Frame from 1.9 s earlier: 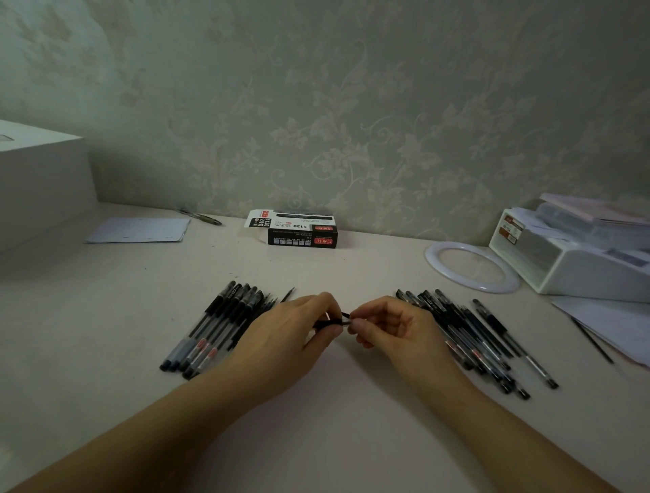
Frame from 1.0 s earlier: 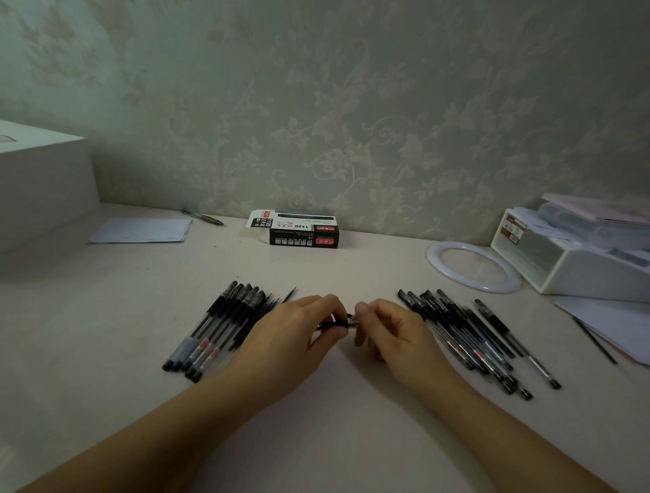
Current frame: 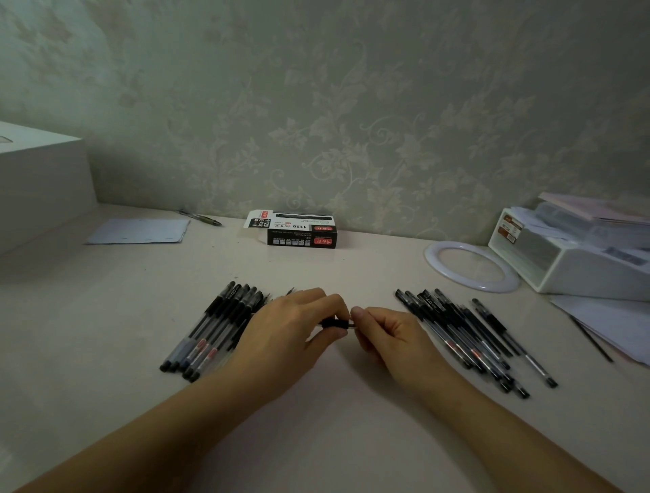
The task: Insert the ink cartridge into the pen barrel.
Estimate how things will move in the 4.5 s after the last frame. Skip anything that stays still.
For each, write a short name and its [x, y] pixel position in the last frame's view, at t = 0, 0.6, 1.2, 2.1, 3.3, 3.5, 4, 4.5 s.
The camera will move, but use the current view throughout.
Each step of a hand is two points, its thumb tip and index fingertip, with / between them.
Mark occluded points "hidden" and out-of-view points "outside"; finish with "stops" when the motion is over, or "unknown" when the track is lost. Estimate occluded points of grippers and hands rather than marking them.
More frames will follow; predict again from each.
black gel pen: [325, 323] [314, 310] [320, 318] [326, 324] hidden hidden [176, 312] [176, 312]
clear pen cap with black clip: [348, 316] [348, 316] [353, 326] [351, 329] hidden hidden [207, 280] [207, 280]
black gel pen: hidden hidden hidden hidden hidden hidden [403, 327] [328, 336]
left hand: [347, 328]/[346, 324] [334, 314]/[335, 310] [329, 313]/[344, 307] [339, 323]/[342, 326] [208, 284]/[204, 288] [211, 282]/[203, 287] [317, 306]/[315, 298] [361, 335]/[336, 341]
right hand: [353, 309]/[368, 349] [364, 306]/[359, 292] [355, 322]/[353, 323] [348, 329]/[345, 328] [361, 314]/[357, 312] [362, 316]/[359, 313] [396, 321]/[410, 327] [355, 310]/[355, 313]

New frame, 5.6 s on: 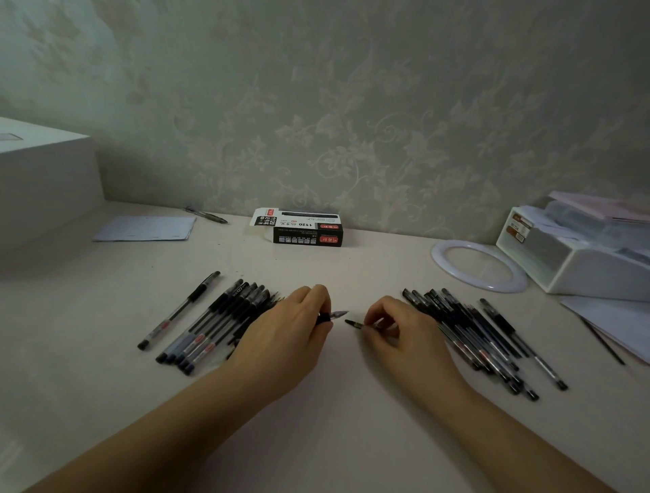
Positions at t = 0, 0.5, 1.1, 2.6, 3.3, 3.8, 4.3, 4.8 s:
black gel pen: [321, 319] [326, 325] [328, 322] [329, 313] [347, 322] [341, 321] [289, 306] [280, 315]
metal pen tip cone: [340, 314] [353, 324] [359, 322] [369, 325] stops
black ink cartridge: hidden hidden hidden [357, 304] [468, 282] hidden hidden hidden
left hand: [332, 317]/[326, 314] [350, 325]/[346, 323] [349, 322]/[348, 325] [339, 308]/[360, 295] [360, 323]/[362, 298] [354, 318]/[352, 306] [318, 318]/[294, 307] [292, 314]/[279, 314]
right hand: [367, 326]/[367, 329] [357, 317]/[355, 328] [351, 326]/[350, 323] [374, 303]/[370, 302] [486, 252]/[479, 257] [483, 312]/[478, 316] [443, 286]/[442, 295] [386, 312]/[383, 318]

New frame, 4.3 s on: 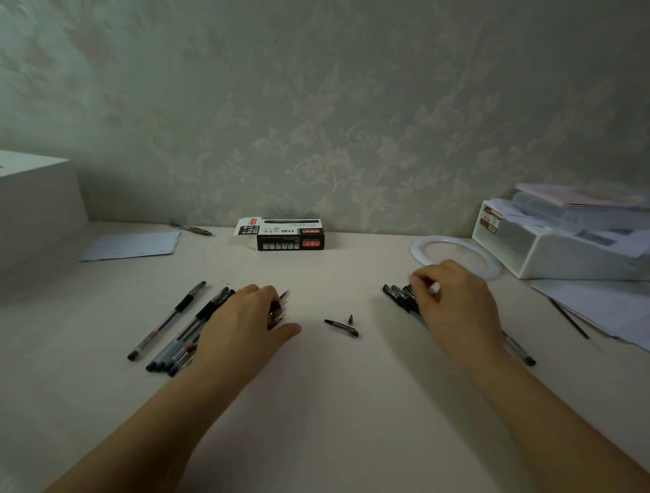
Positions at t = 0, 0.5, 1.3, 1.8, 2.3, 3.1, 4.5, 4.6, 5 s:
black gel pen: [272, 308] [264, 317] [306, 317] [310, 323] [310, 324] [311, 328] [320, 330] stops
black ink cartridge: hidden [279, 324] [368, 305] [376, 300] [333, 311] [335, 318] hidden hidden hidden
left hand: [301, 317]/[277, 309] [276, 316]/[263, 317] [328, 306]/[334, 310] [336, 312]/[344, 314] [336, 314]/[341, 307] [336, 320]/[345, 317] [342, 329]/[345, 325] [337, 322]/[341, 320] [342, 326]/[344, 323]
right hand: [415, 278]/[414, 286] [363, 307]/[361, 313] [392, 285]/[379, 296] [411, 280]/[391, 290] [344, 308]/[341, 307] [359, 321]/[345, 317] [343, 313]/[345, 326] [339, 321]/[342, 322] [347, 308]/[349, 336]

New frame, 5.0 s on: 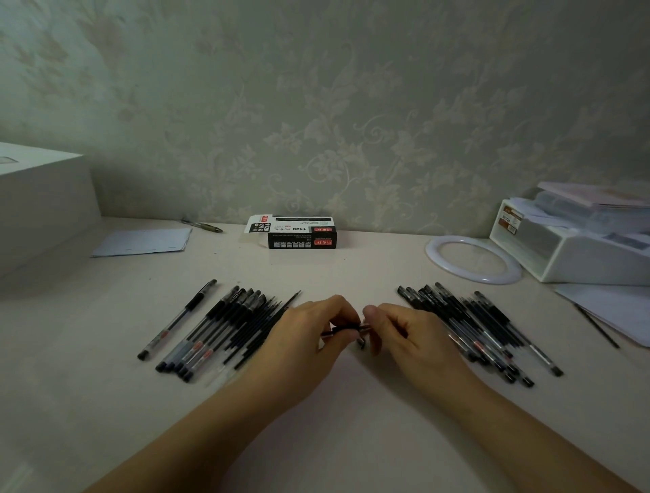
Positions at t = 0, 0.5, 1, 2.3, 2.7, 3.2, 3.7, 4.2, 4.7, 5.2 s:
black gel pen: [331, 331] [324, 329] [327, 327] [321, 329] [320, 326] [247, 282] [224, 294] [206, 308] [186, 323] [186, 323]
clear pen cap with black clip: [361, 341] [361, 341] [361, 341] [353, 330] [350, 330] [267, 272] [233, 288] [225, 289] [216, 290] [216, 290]
metal pen tip cone: [365, 327] [362, 325] [359, 323] [348, 329] hidden hidden hidden hidden hidden hidden
black gel pen: hidden hidden hidden hidden hidden hidden [431, 301] [402, 288] [345, 320] [333, 326]
clear pen cap with black clip: hidden hidden hidden hidden hidden hidden hidden [388, 255] [374, 305] [359, 315]
left hand: [358, 329]/[360, 327] [352, 325]/[354, 324] [354, 324]/[358, 323] [342, 326]/[344, 326] [344, 323]/[347, 322] [254, 272]/[253, 270] [220, 288]/[217, 287] [282, 283]/[271, 272] [345, 317]/[345, 319] [361, 321]/[328, 334]
right hand: [363, 311]/[365, 340] [356, 319]/[356, 330] [362, 314]/[366, 344] [362, 331]/[356, 326] [359, 331]/[354, 323] [394, 304]/[390, 302] [413, 309]/[427, 307] [400, 283]/[403, 294] [378, 294]/[373, 305] [360, 313]/[361, 320]

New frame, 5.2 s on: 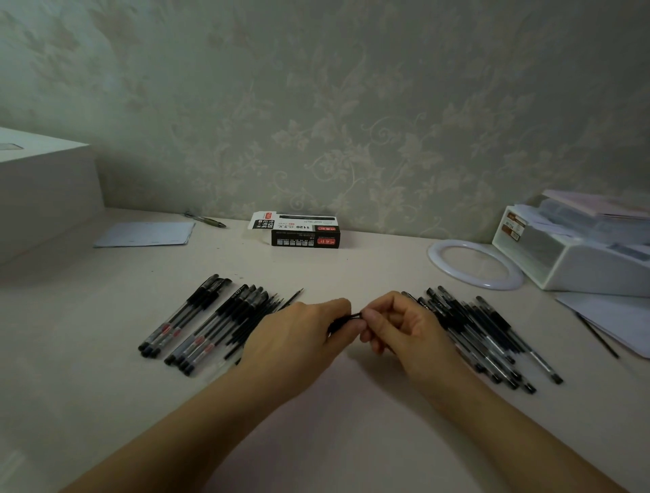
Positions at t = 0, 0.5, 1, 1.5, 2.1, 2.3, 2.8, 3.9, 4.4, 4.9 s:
black gel pen: [336, 325] [317, 307] [333, 326] [335, 322] [335, 323] [334, 322] [336, 320] [341, 317] [325, 314] [272, 306]
clear pen cap with black clip: [363, 315] [362, 325] [363, 346] stops
metal pen tip cone: hidden [336, 296] [359, 323] [364, 320] [360, 322] [360, 320] [390, 303] [381, 327] stops
black ink cartridge: hidden hidden hidden hidden hidden hidden [356, 317] [398, 289] [470, 301] hidden
left hand: [365, 321]/[331, 333] [332, 304]/[318, 306] [357, 325]/[350, 326] [352, 318]/[352, 328] [354, 321]/[354, 329] [353, 319]/[351, 327] [350, 315]/[362, 314] [349, 317]/[367, 287] [336, 309]/[348, 295] [291, 312]/[266, 311]
right hand: [364, 313]/[364, 320] [367, 328]/[369, 323] [361, 313]/[359, 326] [354, 326]/[356, 306] [359, 320]/[359, 320] [358, 317]/[358, 306] [390, 303]/[391, 301] [430, 272]/[421, 274] [478, 301]/[476, 314] [407, 294]/[405, 301]

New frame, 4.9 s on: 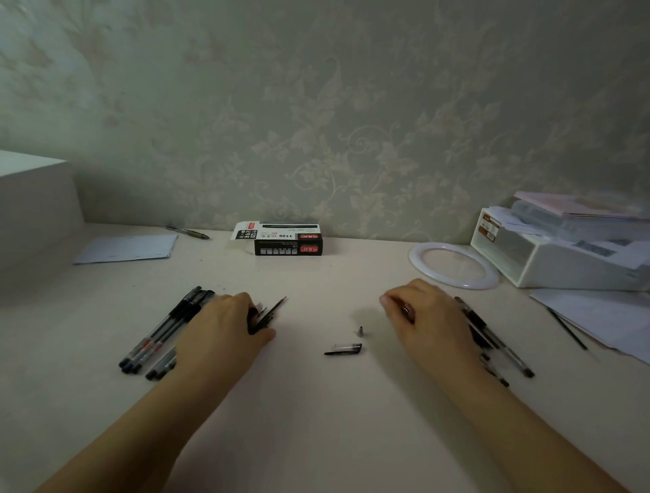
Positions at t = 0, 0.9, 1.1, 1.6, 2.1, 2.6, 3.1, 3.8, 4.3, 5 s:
black gel pen: [253, 315] [307, 303] [315, 318] [306, 328] [307, 329] [306, 332] [309, 334] [315, 332] stops
metal pen tip cone: [361, 331] [361, 331] [361, 331] [361, 331] [361, 329] [361, 326] [342, 321] stops
black ink cartridge: [268, 314] [336, 298] [353, 310] [378, 299] [350, 307] [335, 320] hidden hidden hidden hidden
left hand: [273, 321]/[247, 321] [328, 306]/[319, 305] [341, 324]/[333, 321] [333, 314]/[337, 319] [333, 318]/[338, 316] [331, 322]/[341, 319] [336, 325]/[344, 323] [335, 329]/[337, 329] stops
right hand: [385, 298]/[384, 304] [338, 313]/[331, 307] [343, 312]/[332, 316] [399, 282]/[383, 293] [341, 310]/[333, 312] [364, 329]/[359, 327] [345, 321]/[342, 317] [339, 326]/[340, 330] [343, 319]/[348, 340] [343, 318]/[345, 338]

